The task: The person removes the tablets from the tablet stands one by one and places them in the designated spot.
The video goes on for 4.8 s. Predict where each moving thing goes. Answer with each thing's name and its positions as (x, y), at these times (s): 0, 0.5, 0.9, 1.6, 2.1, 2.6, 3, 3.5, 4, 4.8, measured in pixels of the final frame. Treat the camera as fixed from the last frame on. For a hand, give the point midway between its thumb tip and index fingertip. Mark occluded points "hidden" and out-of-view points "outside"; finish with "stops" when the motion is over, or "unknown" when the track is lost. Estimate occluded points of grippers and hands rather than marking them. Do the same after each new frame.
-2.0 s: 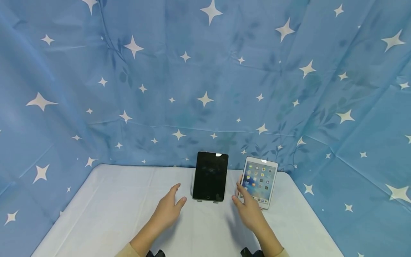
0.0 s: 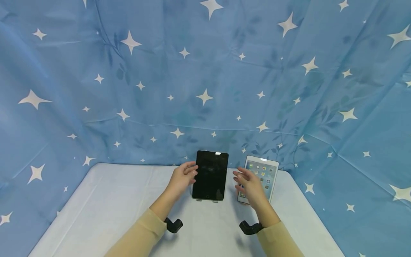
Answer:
black tablet: (211, 175) (211, 175) (211, 175) (210, 175) (210, 176) (211, 177) (211, 177) (212, 178) (213, 180) (211, 187)
right hand: (241, 171) (238, 168) (236, 165) (233, 164) (232, 164) (231, 164) (231, 165) (232, 164) (233, 165) (232, 171)

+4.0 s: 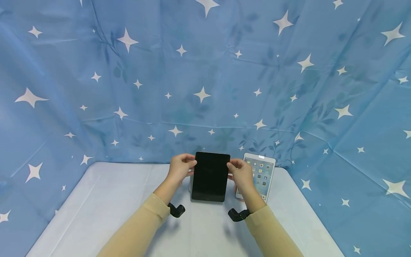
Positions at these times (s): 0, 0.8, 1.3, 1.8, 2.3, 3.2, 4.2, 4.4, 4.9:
black tablet: (211, 177) (209, 184) (208, 189) (206, 194) (205, 198) (201, 208) (197, 220) (196, 223) (194, 227)
left hand: (200, 159) (199, 163) (197, 167) (195, 172) (194, 177) (190, 186) (185, 198) (184, 200) (182, 205)
right hand: (231, 163) (230, 168) (228, 172) (227, 176) (225, 180) (220, 189) (216, 201) (216, 202) (214, 206)

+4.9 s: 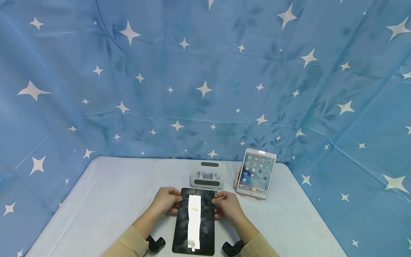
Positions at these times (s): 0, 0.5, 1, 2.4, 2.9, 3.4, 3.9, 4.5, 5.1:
left hand: (184, 199) (182, 200) (178, 199) (181, 197) (196, 196) (210, 191) (216, 181) (225, 172) (232, 164)
right hand: (215, 201) (215, 204) (216, 205) (220, 206) (231, 203) (245, 200) (262, 196) (276, 184) (282, 174)

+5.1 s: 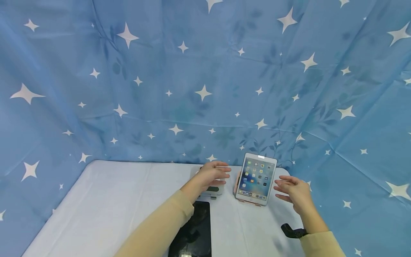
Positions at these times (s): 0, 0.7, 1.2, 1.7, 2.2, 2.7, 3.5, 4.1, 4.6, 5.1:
white tablet: (256, 178) (256, 178) (256, 178) (256, 178) (257, 179) (258, 180) (258, 182) (256, 189) (255, 193) (252, 199)
left hand: (232, 169) (235, 164) (241, 164) (245, 162) (248, 161) (250, 163) (250, 162) (249, 167) (247, 171) (243, 175)
right hand: (282, 179) (284, 174) (281, 171) (280, 170) (279, 170) (279, 170) (279, 171) (277, 177) (276, 181) (272, 185)

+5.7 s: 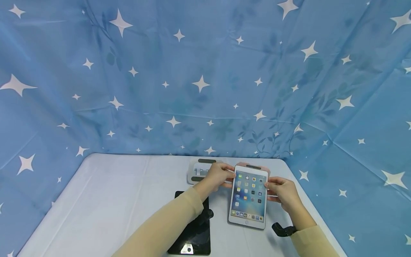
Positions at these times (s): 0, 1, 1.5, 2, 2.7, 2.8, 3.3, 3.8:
white tablet: (249, 197) (246, 210) (245, 215) (243, 218) (243, 222) stops
left hand: (240, 173) (236, 186) (235, 190) (233, 194) (231, 198) (231, 199) (229, 201) (227, 200)
right hand: (268, 182) (265, 196) (264, 200) (262, 204) (262, 207) stops

